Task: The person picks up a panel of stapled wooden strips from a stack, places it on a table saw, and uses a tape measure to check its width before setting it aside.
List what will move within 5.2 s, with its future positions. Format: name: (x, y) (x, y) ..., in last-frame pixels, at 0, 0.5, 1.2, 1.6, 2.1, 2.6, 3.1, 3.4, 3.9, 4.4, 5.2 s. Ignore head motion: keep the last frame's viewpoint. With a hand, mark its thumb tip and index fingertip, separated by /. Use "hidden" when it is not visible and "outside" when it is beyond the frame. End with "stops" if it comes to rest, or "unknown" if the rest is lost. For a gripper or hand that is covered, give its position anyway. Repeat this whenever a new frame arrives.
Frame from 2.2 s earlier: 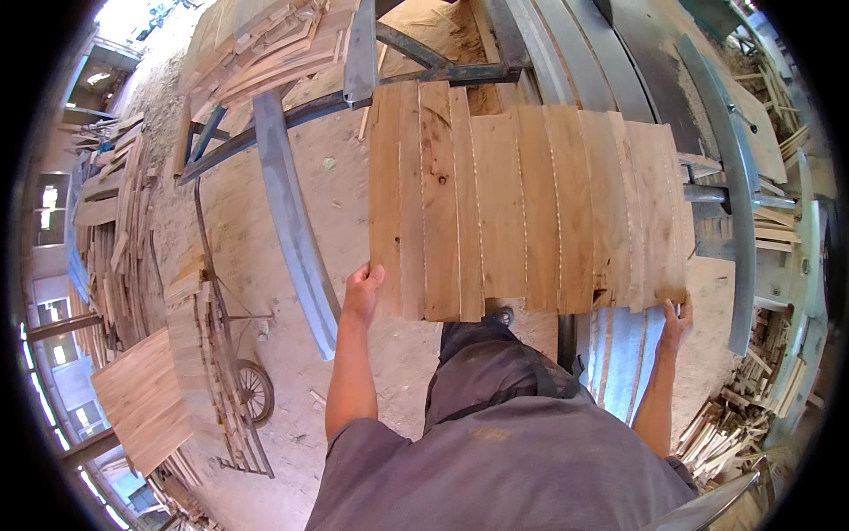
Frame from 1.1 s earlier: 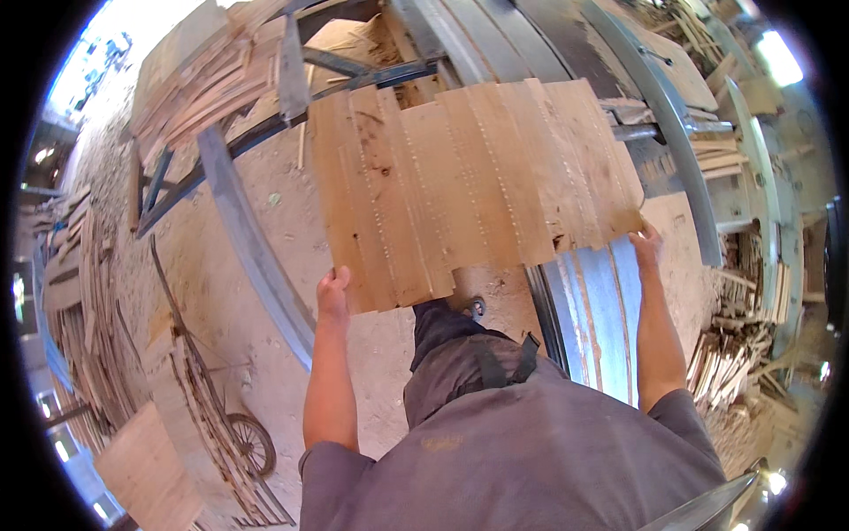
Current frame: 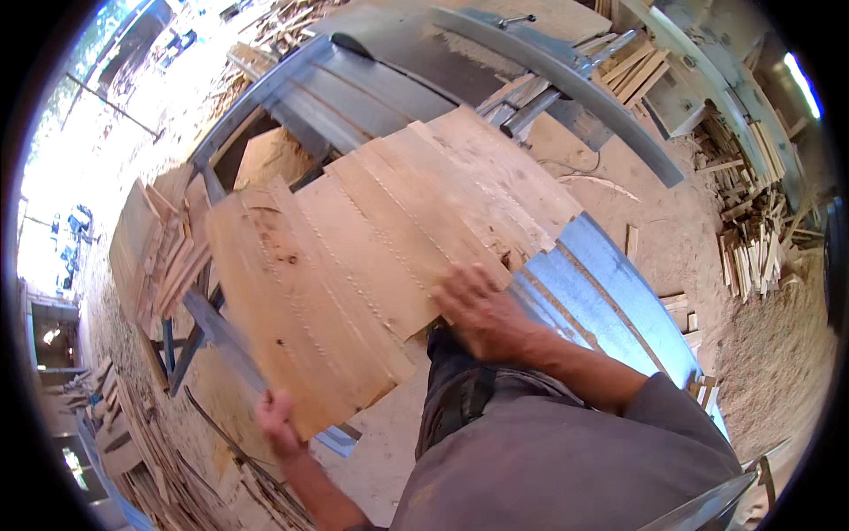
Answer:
panel of joined wooden strips: (385, 252) (499, 16) (654, 80) (654, 93) (629, 136) (488, 212) (459, 232) (470, 220) (461, 222) (472, 220) (394, 141)
left hand: (278, 395)/(279, 380) (463, 70)/(449, 29) (573, 244)/(555, 218) (579, 248)/(557, 210) (515, 265)/(509, 232) (428, 355)/(425, 326) (406, 371)/(402, 340) (405, 372)/(401, 343) (402, 374)/(395, 360) (384, 383)/(382, 376) (234, 256)/(222, 248)
right hand: (469, 323)/(440, 290) (568, 88)/(578, 54) (698, 128)/(709, 111) (709, 143)/(714, 134) (704, 201)/(706, 185) (575, 225)/(570, 212) (553, 244)/(544, 236) (596, 258)/(587, 250) (606, 214)/(607, 208) (638, 185)/(639, 174) (541, 72)/(538, 82)

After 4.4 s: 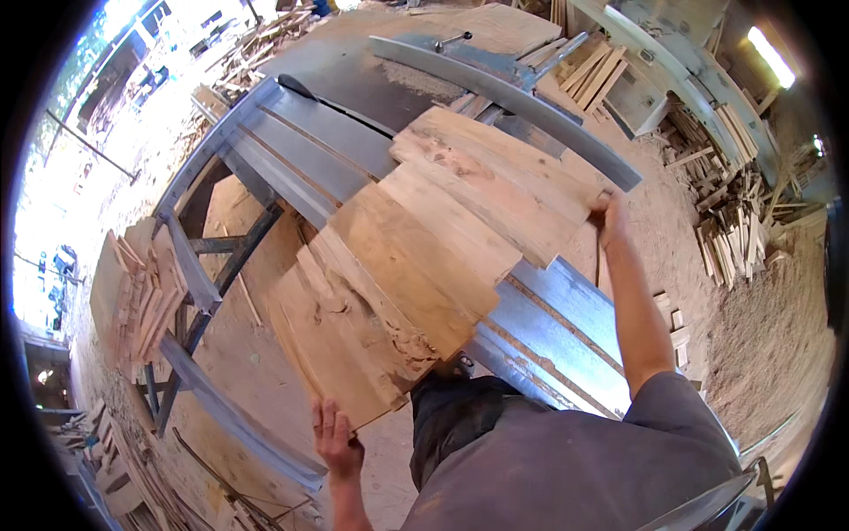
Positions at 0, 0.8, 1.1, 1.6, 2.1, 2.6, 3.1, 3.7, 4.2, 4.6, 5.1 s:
panel of joined wooden strips: (424, 252) (340, 178) (368, 217) (386, 228) (365, 224) stops
yellow tape measure: hidden hidden hidden hidden hidden hidden hidden (573, 321) (451, 253) (428, 264) (496, 275)
left hand: (342, 423)/(339, 416) (193, 307)/(184, 299) (238, 286)/(238, 286) (273, 339)/(283, 338) (300, 369)/(313, 365) (294, 370)/(288, 368) (520, 510)/(581, 481) (542, 327)/(540, 308) (463, 283)/(464, 284) (448, 294)/(451, 283) (350, 174)/(348, 162)
right hand: (595, 196)/(597, 184) (479, 90)/(479, 102) (472, 134)/(477, 140) (548, 198)/(546, 204) (571, 268)/(574, 283) (631, 329)/(639, 320) (647, 420)/(662, 420) (583, 333)/(588, 326) (477, 270)/(484, 268) (465, 273)/(454, 286) (506, 302)/(506, 304)

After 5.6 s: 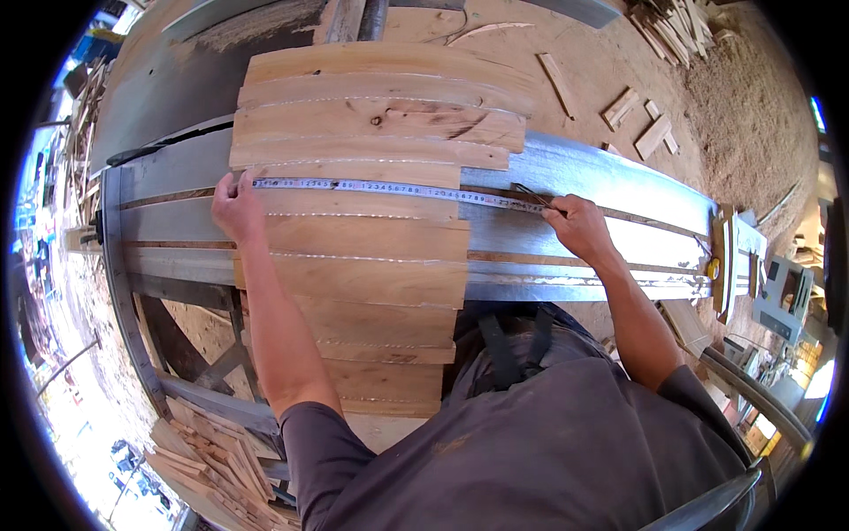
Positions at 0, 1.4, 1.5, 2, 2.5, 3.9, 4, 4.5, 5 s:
panel of joined wooden strips: (358, 226) (358, 226) (358, 226) (358, 226) (348, 222) (268, 218) (268, 214) (263, 217) (264, 228)
yellow tape measure: (557, 212) (551, 211) (554, 212) (605, 222) (617, 229) stops
metal sliding saw table: (497, 239) (497, 239) (497, 239) (497, 239) (497, 239) (497, 239) (497, 239) (497, 239) (390, 230)
left hand: (245, 174)/(231, 175) (695, 505)/(722, 487) (728, 528)/(749, 505) (474, 366)/(455, 357) (378, 396)/(378, 375) (309, 387)/(309, 372) (306, 385)/(306, 371) (297, 387)/(295, 370) (257, 368)/(262, 365)
right hand: (548, 212)/(554, 218) (537, 197)/(545, 206) (537, 195)/(546, 203) (587, 223)/(587, 203) (430, 240)/(405, 218) (353, 164)/(323, 157) (346, 166)/(317, 159) (345, 174)/(312, 162) (356, 169)/(320, 158)

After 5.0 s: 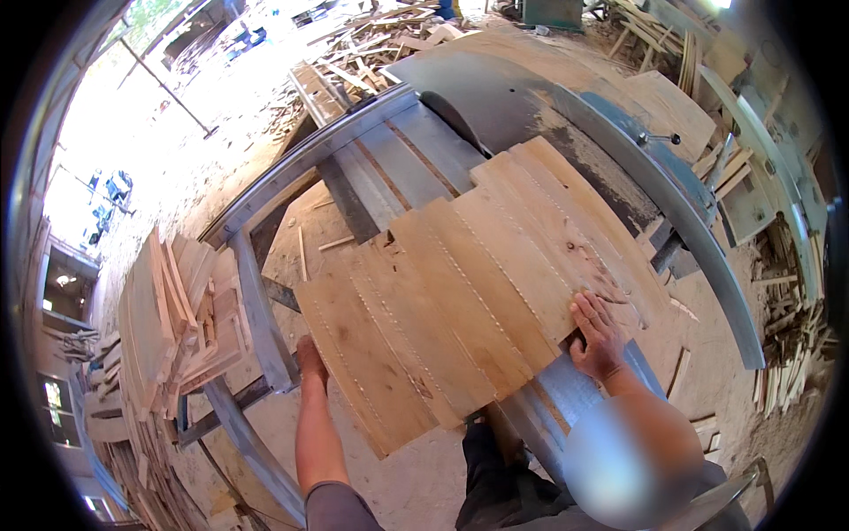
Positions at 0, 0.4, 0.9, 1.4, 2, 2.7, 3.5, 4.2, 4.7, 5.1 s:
panel of joined wooden strips: (471, 285) (473, 282) (476, 275) (479, 267) (478, 270) (487, 277) (472, 270) (484, 270) (477, 269) (477, 266)
metal sliding saw table: (557, 392) (566, 405) (574, 405) (578, 397) (609, 408) (609, 408) (609, 408) (581, 393) (577, 396) (571, 388)
left hand: (324, 336)/(326, 338) (345, 338)/(340, 335) (357, 379)/(352, 371) (360, 432)/(372, 428) (355, 399)/(359, 386) (350, 393)/(355, 385) (339, 407)/(346, 404) (383, 425)/(379, 427) stops
right hand: (585, 338)/(579, 308) (563, 342)/(563, 314) (529, 333)/(535, 304) (519, 327)/(526, 297) (532, 327)/(536, 300) (550, 310)/(554, 284) (538, 295)/(540, 268) stops

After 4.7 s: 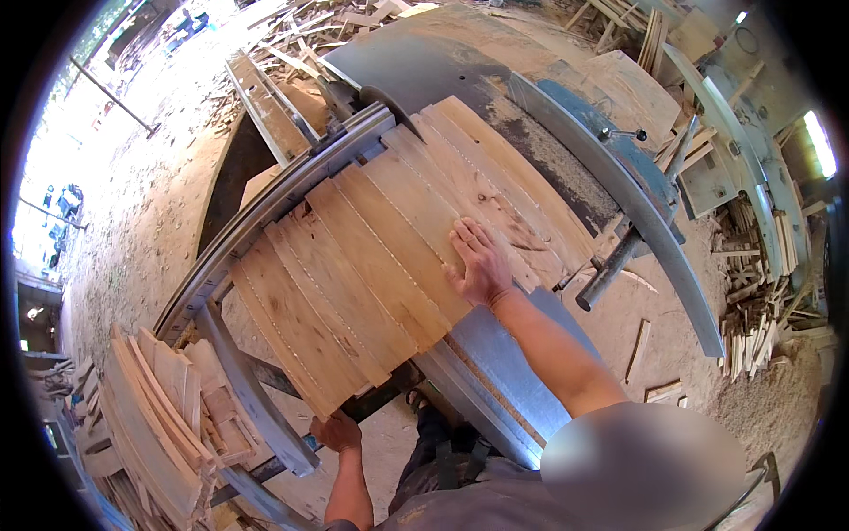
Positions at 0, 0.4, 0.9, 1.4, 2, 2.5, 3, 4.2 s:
panel of joined wooden strips: (398, 246) (398, 244) (399, 243) (398, 247) (389, 242) (372, 253) (361, 238) (361, 238)
narrow wooden offcut: hidden hidden hidden hidden (516, 196) (516, 196) (516, 196) (568, 263)
metal sliding saw table: (511, 365) (506, 358) (505, 362) (508, 368) (516, 366) (518, 358) (542, 374) (541, 348)
left hand: (329, 406)/(326, 408) (331, 405)/(329, 410) (331, 402)/(329, 410) (328, 399)/(330, 410) (328, 396)/(331, 405) (329, 392)/(332, 402) (328, 384)/(328, 391) (508, 199)/(537, 169)
right hand: (453, 265)/(457, 235) (452, 265)/(456, 234) (451, 264)/(457, 233) (449, 262)/(456, 229) (446, 259)/(453, 226) (442, 257)/(449, 224) (449, 370)/(452, 344) (421, 346)/(422, 319)

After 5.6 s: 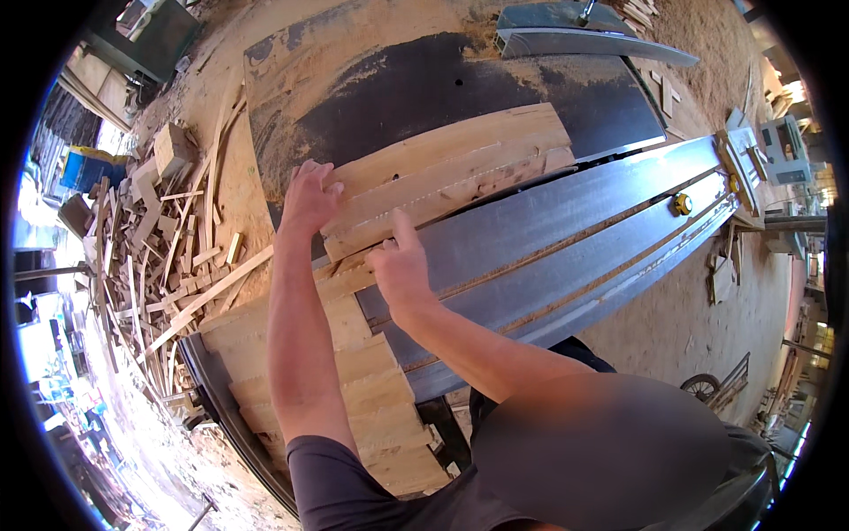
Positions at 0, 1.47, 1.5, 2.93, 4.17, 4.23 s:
panel of joined wooden strips: (338, 385) (338, 385) (338, 385) (338, 385) (228, 414) (232, 404)
narrow wooden offcut: (444, 173) (361, 146) (360, 145) (779, 199) hidden hidden
metal sliding saw table: (537, 259) (537, 259) (537, 259) (537, 259) (382, 290) (388, 280)
left hand: (338, 187)/(330, 167) (272, 206)/(265, 210) (272, 203)/(266, 207) (557, 426)/(532, 418) (313, 486)/(315, 475) (313, 483)/(315, 472)
right hand: (377, 255)/(399, 219) (315, 240)/(318, 225) (316, 236)/(318, 225) (738, 295)/(726, 258) (670, 216)/(663, 222) (676, 219)/(668, 225)

